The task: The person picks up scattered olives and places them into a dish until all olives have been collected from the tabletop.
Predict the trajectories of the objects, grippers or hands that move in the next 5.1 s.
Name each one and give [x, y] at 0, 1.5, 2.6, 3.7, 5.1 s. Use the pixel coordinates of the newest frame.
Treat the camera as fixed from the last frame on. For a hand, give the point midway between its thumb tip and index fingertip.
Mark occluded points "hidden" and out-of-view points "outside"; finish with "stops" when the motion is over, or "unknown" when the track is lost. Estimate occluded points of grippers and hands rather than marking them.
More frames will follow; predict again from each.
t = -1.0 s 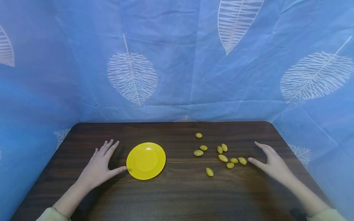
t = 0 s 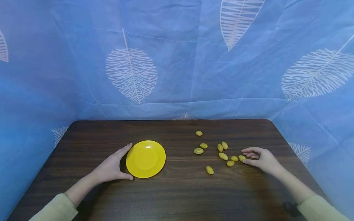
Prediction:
yellow-green olive: [242, 158] [229, 146] [189, 145] [150, 161] [151, 164]
right hand: [246, 156] [233, 145] [193, 144] [154, 161] [167, 148]

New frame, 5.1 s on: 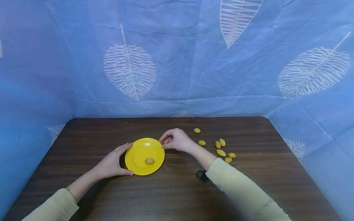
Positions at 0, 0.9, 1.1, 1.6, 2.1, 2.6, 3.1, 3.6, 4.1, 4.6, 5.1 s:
yellow-green olive: [197, 130] [197, 130] [197, 130] [197, 130] [197, 130] [197, 130] [194, 130] [186, 129] [173, 133] [162, 144] [156, 151]
right hand: [165, 145] [195, 126] [199, 125] [201, 127] [201, 129] [201, 129] [198, 129] [189, 129] [177, 134] [165, 144] [159, 152]

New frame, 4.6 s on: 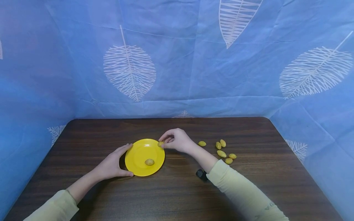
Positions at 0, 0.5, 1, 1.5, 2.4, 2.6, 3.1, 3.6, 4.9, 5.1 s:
yellow-green olive: [161, 144] [156, 152] [154, 156] stops
right hand: [165, 144] [159, 152] [158, 157] [157, 158] [170, 148] [175, 148] [192, 149] [206, 156] [210, 167] [208, 166]

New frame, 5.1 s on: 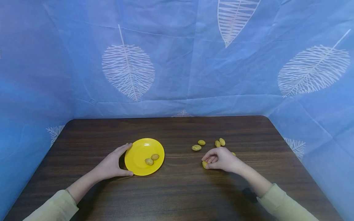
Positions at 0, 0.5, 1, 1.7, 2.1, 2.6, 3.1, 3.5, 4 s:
yellow-green olive: [205, 165] [196, 159] [181, 154] [164, 150] [158, 150] [155, 151] stops
right hand: [208, 164] [199, 158] [185, 153] [167, 149] [161, 149] [158, 151] [158, 151] [157, 151] [163, 147]

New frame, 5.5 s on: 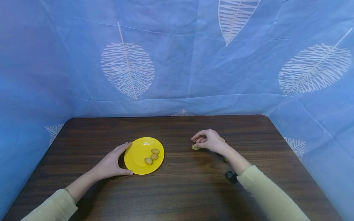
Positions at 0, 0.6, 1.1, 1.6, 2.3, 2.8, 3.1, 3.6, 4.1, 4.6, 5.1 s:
yellow-green olive: [195, 147] [195, 146] [196, 146] [190, 144] [173, 141] [163, 140] [159, 141] [154, 145] stops
right hand: [198, 143] [199, 145] [199, 146] [193, 144] [176, 140] [165, 140] [161, 141] [157, 144] [156, 145] [159, 144] [167, 139]

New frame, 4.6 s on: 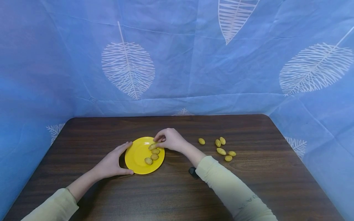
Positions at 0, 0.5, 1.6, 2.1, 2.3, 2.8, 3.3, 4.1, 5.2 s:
yellow-green olive: [201, 141] [201, 141] [201, 141] [201, 141] [201, 141] [201, 141] [201, 141] [198, 140] [172, 143]
right hand: [159, 144] [168, 139] [196, 132] [203, 135] [204, 137] [205, 140] [205, 141] [202, 140] [175, 143]

